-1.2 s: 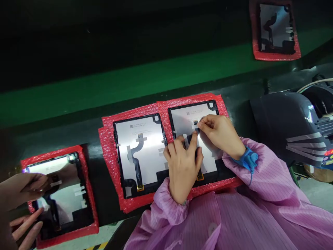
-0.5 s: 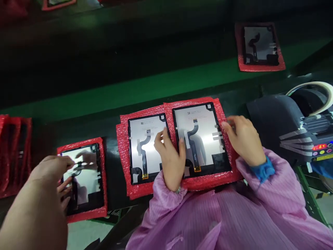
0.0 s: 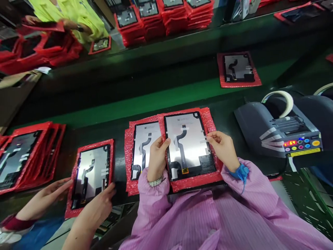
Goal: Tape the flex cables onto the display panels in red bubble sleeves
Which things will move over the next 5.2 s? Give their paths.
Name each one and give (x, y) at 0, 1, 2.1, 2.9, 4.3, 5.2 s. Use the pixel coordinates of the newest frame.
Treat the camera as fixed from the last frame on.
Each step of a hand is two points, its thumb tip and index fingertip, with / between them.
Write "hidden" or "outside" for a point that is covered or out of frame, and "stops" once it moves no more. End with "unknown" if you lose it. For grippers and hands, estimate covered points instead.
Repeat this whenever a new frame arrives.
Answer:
display panel in red bubble sleeve: (188, 147) (198, 150) (198, 150) hidden hidden hidden
display panel in red bubble sleeve: (238, 69) (238, 69) (218, 79) (196, 144) (196, 140) (196, 140)
long white tape strip: (292, 164) (292, 164) (292, 164) (292, 164) (185, 142) (185, 139)
left hand: (172, 138)/(170, 137) (190, 91)/(187, 95) (209, 74)/(210, 77) (181, 151)/(168, 137) (187, 154)/(186, 145) (188, 155)/(186, 148)
right hand: (208, 136)/(207, 137) (224, 137)/(219, 138) (234, 130)/(226, 127) (309, 172)/(291, 171) (181, 135)/(184, 135) (187, 130)/(191, 123)

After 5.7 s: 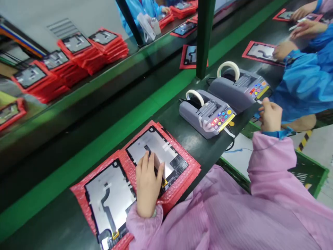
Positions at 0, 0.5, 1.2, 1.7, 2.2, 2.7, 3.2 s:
display panel in red bubble sleeve: (158, 160) (158, 160) (158, 160) (158, 160) (158, 160) (158, 160) (151, 161)
short white tape strip: (259, 102) (152, 148) (136, 150) (137, 150) (139, 149) (141, 150) hidden
left hand: (164, 164)/(155, 152) (163, 162)/(155, 151) (161, 160)/(153, 152) (161, 160)/(153, 152) (162, 160)/(151, 152) (133, 173)/(124, 168) (121, 180)/(125, 177)
right hand: (263, 93)/(261, 104) (158, 145)/(164, 149) (146, 145)/(149, 148) (148, 145)/(151, 148) (147, 147)/(151, 146) (166, 138)/(170, 137) (160, 150)/(166, 151)

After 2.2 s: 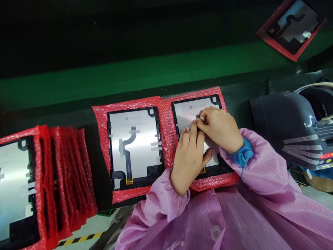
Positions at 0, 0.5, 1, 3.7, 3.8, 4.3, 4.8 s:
display panel in red bubble sleeve: (202, 138) (202, 138) (204, 143) (211, 162) (211, 162) hidden hidden
display panel in red bubble sleeve: (292, 27) (292, 27) (292, 27) (224, 32) (219, 36) (200, 143) (203, 143)
long white tape strip: (313, 173) (313, 173) (313, 173) (313, 173) (313, 173) (313, 173) outside
left hand: (211, 147)/(202, 130) (178, 144)/(169, 130) (164, 143)/(164, 141) (166, 152)/(161, 136) (165, 150)/(166, 135) (187, 158)/(187, 153) unknown
right hand: (199, 119)/(201, 121) (232, 126)/(232, 127) (234, 143)/(229, 144) outside/(265, 0) (271, 7)/(259, 16) (257, 173)/(258, 161) outside

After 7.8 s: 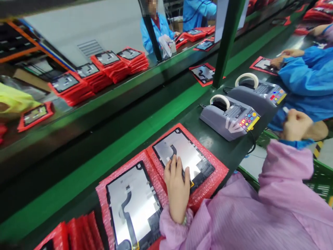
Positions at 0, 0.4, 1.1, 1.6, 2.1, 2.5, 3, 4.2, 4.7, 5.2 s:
display panel in red bubble sleeve: (204, 73) (204, 73) (204, 73) (204, 73) (204, 73) (204, 73) (204, 73) (180, 91) (172, 93) (164, 96)
short white tape strip: (286, 110) (178, 146) (169, 148) (170, 148) (170, 147) (170, 147) hidden hidden hidden hidden
left hand: (186, 168)/(180, 157) (187, 166)/(180, 155) (187, 164)/(180, 154) (187, 165)/(179, 154) (187, 165)/(177, 150) (167, 167)/(160, 161) (163, 173)/(163, 171) (110, 223)/(106, 213) (144, 192)/(143, 183) (149, 179)/(145, 173)
right hand: (289, 113)/(287, 115) (182, 147)/(189, 148) (172, 146)/(176, 148) (173, 146)/(176, 148) (178, 137)/(179, 135) (191, 140)/(192, 141) (192, 139)/(193, 142) (178, 96)/(178, 95) unknown

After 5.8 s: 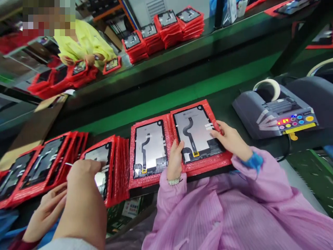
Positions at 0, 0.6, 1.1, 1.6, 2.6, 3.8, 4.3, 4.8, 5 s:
long white tape strip: hidden hidden hidden (289, 137) (294, 172) (184, 134) (185, 135) (186, 138) hidden
left hand: (182, 140)/(180, 137) (182, 145)/(178, 135) (181, 147)/(175, 136) (181, 147)/(176, 136) (181, 147)/(180, 138) (186, 142)/(187, 137) (187, 143)/(188, 139) (186, 142)/(186, 138) (196, 139)/(193, 127)
right hand: (211, 134)/(211, 128) (313, 142)/(314, 145) (327, 136)/(330, 127) outside (297, 173)/(293, 177) (181, 133)/(185, 129) (182, 130)/(184, 127) (184, 115)/(184, 113) (242, 139)/(241, 140)

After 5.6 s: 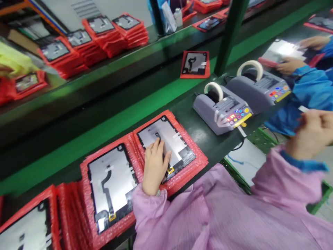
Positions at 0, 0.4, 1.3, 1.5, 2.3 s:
short white tape strip: (303, 109) (151, 136) (155, 135) (156, 136) (158, 136)
left hand: (170, 151)/(165, 141) (170, 149)/(163, 139) (169, 148)/(163, 139) (169, 148)/(163, 139) (149, 156)/(144, 151)
right hand: (314, 108)/(300, 117) (158, 132)/(162, 136) (159, 133)/(162, 137) (159, 133)/(162, 138) (180, 133)/(181, 134)

